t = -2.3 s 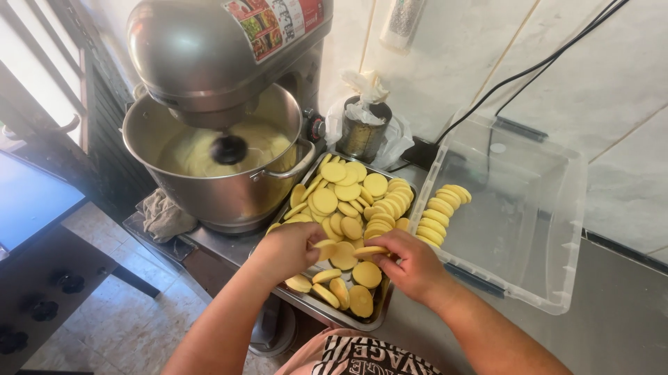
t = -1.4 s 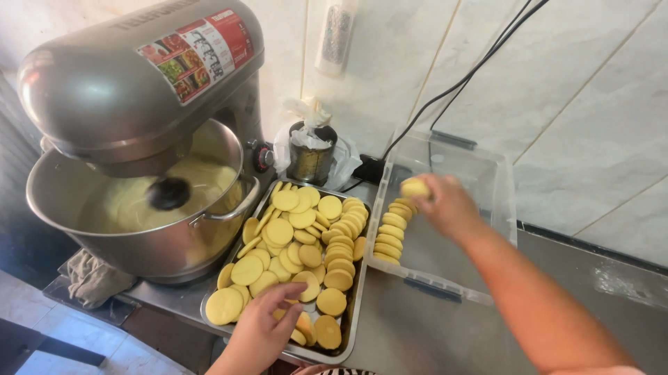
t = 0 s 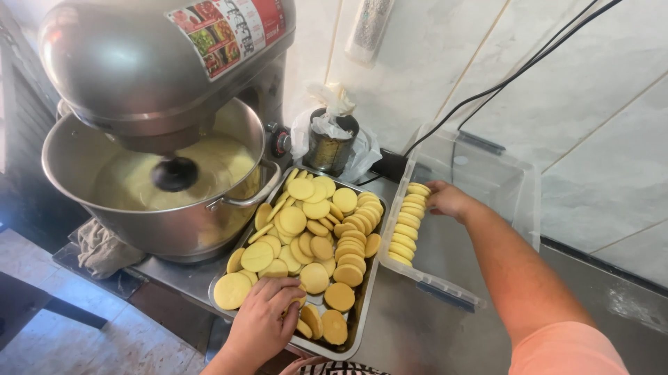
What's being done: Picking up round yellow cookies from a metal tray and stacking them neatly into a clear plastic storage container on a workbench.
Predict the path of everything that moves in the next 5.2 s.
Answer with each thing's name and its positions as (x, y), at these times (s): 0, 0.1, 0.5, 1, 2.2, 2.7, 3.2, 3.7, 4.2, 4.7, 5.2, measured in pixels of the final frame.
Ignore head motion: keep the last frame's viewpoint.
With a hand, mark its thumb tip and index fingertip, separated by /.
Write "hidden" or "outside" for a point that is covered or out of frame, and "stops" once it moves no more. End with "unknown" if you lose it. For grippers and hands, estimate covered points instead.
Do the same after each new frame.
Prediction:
pair of round yellow cookies: (312, 320) (312, 320) (312, 320) (315, 325) (391, 281) (426, 263) (424, 267) stops
pair of round yellow cookies: hidden hidden hidden hidden hidden hidden (287, 275) (334, 311) (357, 314) (344, 301) (398, 276)
left hand: (296, 301)/(302, 293) (295, 300)/(301, 291) (287, 312)/(302, 294) (284, 299)/(291, 290) (326, 314)/(327, 301) (308, 332)/(307, 313) (283, 281)/(287, 269) (324, 311)/(327, 295) (250, 308)/(238, 267) (331, 309)/(334, 283) (336, 325)/(343, 286)
right hand: (426, 203)/(423, 187) (425, 202)/(425, 185) (391, 219)/(388, 198) (330, 327)/(303, 322) (389, 297)/(383, 274) (432, 273)/(437, 264) (432, 271)/(436, 263) (387, 300)/(389, 272) (359, 317)/(351, 305) (358, 305)/(357, 285) (401, 287)/(396, 265)

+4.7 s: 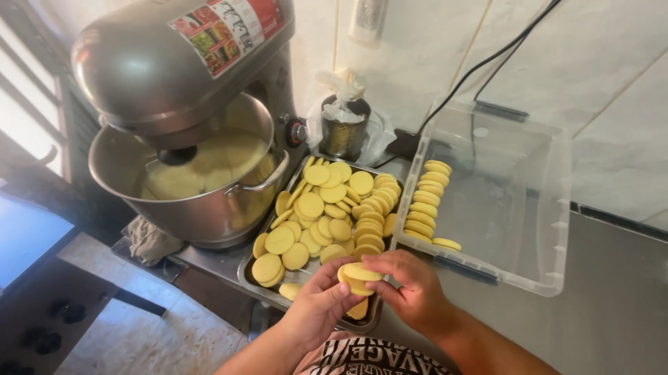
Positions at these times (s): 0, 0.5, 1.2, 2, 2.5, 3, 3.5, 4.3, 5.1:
pair of round yellow cookies: (359, 277) (410, 252) (448, 234) stops
pair of round yellow cookies: (291, 291) (291, 291) (301, 295) (364, 297) (384, 300) (375, 310) (428, 264) (451, 218) (456, 224)
left hand: (348, 286)/(352, 263) (352, 300)/(360, 265) (301, 302)/(305, 290) (346, 306)/(343, 286) (293, 282)/(265, 259) (393, 334)/(379, 289) (382, 354)/(366, 298) (316, 334)/(308, 303) (280, 254)/(287, 241)
right hand: (371, 280)/(370, 262) (414, 263)/(408, 241) (459, 240)/(449, 231) (364, 312)/(358, 291) (394, 296)/(383, 278) (389, 304)/(375, 291) (432, 281)/(427, 246) (458, 224)/(445, 219) (456, 285)/(443, 268)

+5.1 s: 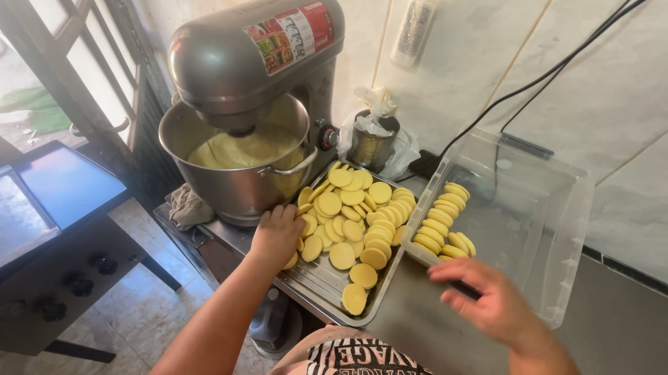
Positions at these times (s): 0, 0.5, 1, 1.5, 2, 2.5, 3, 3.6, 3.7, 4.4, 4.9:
pair of round yellow cookies: hidden (380, 298) (378, 298) (383, 288) (439, 238) (470, 239) (471, 240) (466, 234) stops
left hand: (291, 241)/(299, 231) (376, 288)/(373, 282) (352, 269)/(351, 256) (383, 283)/(382, 283) (443, 249)/(440, 238) (476, 233)/(483, 235) (472, 245)/(481, 238) (383, 242)/(377, 245) (372, 259)/(369, 255) (366, 288)/(358, 274) (321, 251)/(302, 231)
right hand: (444, 288)/(435, 271) (382, 310)/(382, 296) (382, 304)/(385, 294) (385, 298)/(398, 282) (381, 301)/(392, 290) (382, 303)/(391, 301) (383, 303)/(391, 302) (388, 301)/(393, 301) (388, 302)/(392, 300) (388, 303)/(388, 289) (390, 301)/(391, 288)

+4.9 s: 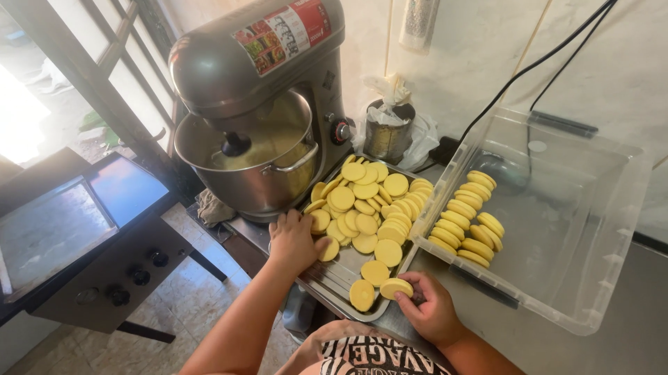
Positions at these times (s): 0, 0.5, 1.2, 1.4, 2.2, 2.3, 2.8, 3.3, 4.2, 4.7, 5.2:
pair of round yellow cookies: (396, 289) (395, 286) (388, 291) (388, 289) (495, 209) (489, 209) (485, 209) (479, 208) stops
pair of round yellow cookies: (375, 273) (375, 273) (375, 273) (375, 273) (375, 273) (375, 273) (375, 273) (363, 266) (358, 269) (508, 194) (490, 200)
left hand: (330, 245)/(312, 225) (334, 245)/(314, 223) (391, 310)/(396, 272) (399, 310)/(388, 271) (341, 288)/(342, 269) (342, 288)/(343, 271) (333, 274)/(334, 260) (304, 222)/(307, 209) (349, 259)/(360, 254) (335, 260)/(337, 258) (335, 261)/(337, 261)
right hand: (398, 295)/(399, 282) (396, 291)/(397, 272) (398, 295)/(392, 273) (395, 298)/(395, 272) (500, 214)/(507, 203) (494, 212)/(499, 207) (444, 209)/(455, 215) (382, 274)/(370, 262) (363, 259)/(362, 240) (506, 190)/(514, 190) (487, 199)/(491, 199)

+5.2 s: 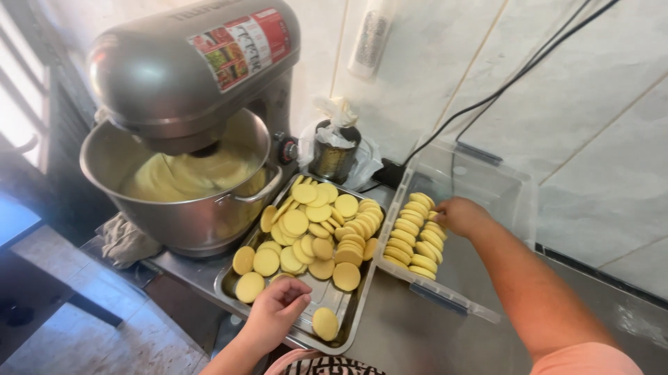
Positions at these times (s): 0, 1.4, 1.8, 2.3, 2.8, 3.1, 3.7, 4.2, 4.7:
pair of round yellow cookies: (347, 276) hidden (321, 288) (339, 293) (455, 201) (440, 206) stops
pair of round yellow cookies: hidden hidden hidden hidden hidden hidden hidden (302, 222) (290, 260)
left hand: (307, 295)/(308, 294) (302, 271)/(294, 247) (298, 266)/(303, 268) (322, 288)/(335, 282) (323, 303)/(323, 292) (322, 305)/(322, 297) (321, 279)/(320, 267) (293, 212)/(292, 207) (279, 257)/(279, 244)
right hand: (434, 218)/(436, 216) (340, 285)/(338, 279) (329, 294)/(327, 277) (346, 291)/(338, 267) (454, 204)/(459, 199) (446, 213)/(445, 206) (449, 212)/(448, 196) (334, 283)/(325, 263) (338, 263)/(341, 263)

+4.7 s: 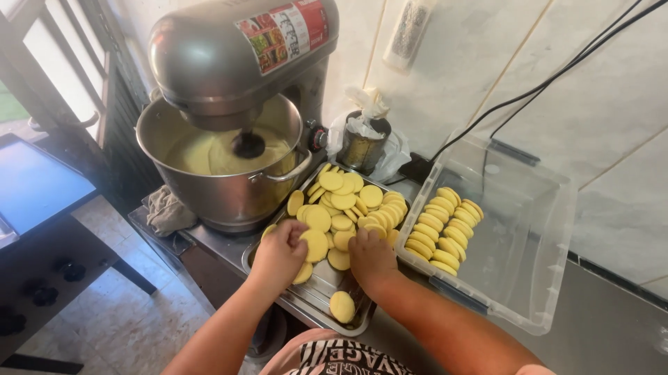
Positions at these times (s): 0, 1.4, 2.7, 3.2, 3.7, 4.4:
pair of round yellow cookies: (313, 246) (473, 282) (472, 290) stops
pair of round yellow cookies: hidden hidden (310, 250) (352, 278) (474, 245) (468, 275)
left hand: (303, 242)/(304, 230) (338, 304)/(347, 297) (315, 268)/(306, 242) (347, 294)/(355, 258) (317, 280)/(321, 263) (299, 291)/(309, 263)
right hand: (359, 255)/(363, 256) (481, 287)/(477, 277) (356, 259)/(359, 259) (361, 278)/(348, 261) (466, 250)/(473, 222) (469, 279)/(467, 266)

